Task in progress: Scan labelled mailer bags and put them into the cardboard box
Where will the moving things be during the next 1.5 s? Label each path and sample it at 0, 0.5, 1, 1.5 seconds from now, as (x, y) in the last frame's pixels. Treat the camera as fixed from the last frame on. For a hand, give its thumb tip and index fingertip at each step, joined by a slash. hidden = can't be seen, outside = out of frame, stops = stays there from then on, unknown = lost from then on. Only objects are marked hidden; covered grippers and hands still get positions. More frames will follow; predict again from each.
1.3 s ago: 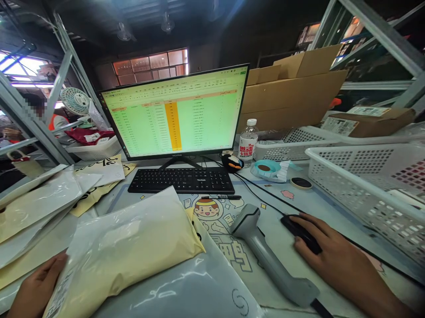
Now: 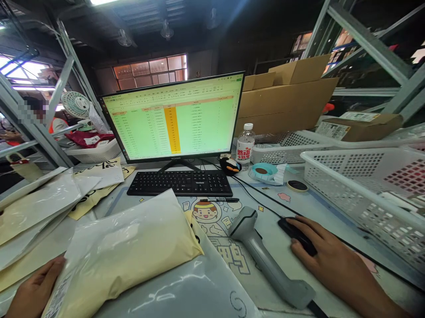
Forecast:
left hand: (60, 257)/(60, 261) (62, 258)/(65, 260) (63, 256)/(67, 259) (62, 257)/(69, 258)

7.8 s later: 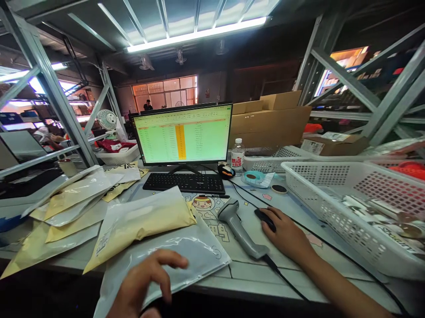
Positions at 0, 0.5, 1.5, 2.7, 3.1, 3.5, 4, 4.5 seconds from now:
white and yellow mailer bag with black lettering: (163, 252) (150, 259) (149, 237) hidden hidden (160, 265) (155, 264) (154, 265)
left hand: (167, 288)/(165, 279) (133, 237)/(140, 219) (125, 280)/(130, 269) (108, 255)/(120, 240) (101, 276)/(140, 240) (152, 292)/(178, 292) (126, 308)/(143, 305) (126, 310)/outside
right hand: (262, 219)/(259, 210) (177, 295)/(168, 254) (161, 274)/(159, 245) unknown

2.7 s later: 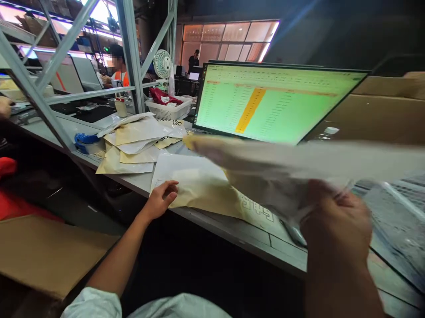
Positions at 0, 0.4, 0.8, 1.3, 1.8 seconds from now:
left hand: (176, 191)/(178, 184) (191, 203)/(204, 190) (213, 229)/(221, 238) (188, 230)/(193, 233) (187, 231)/(191, 242)

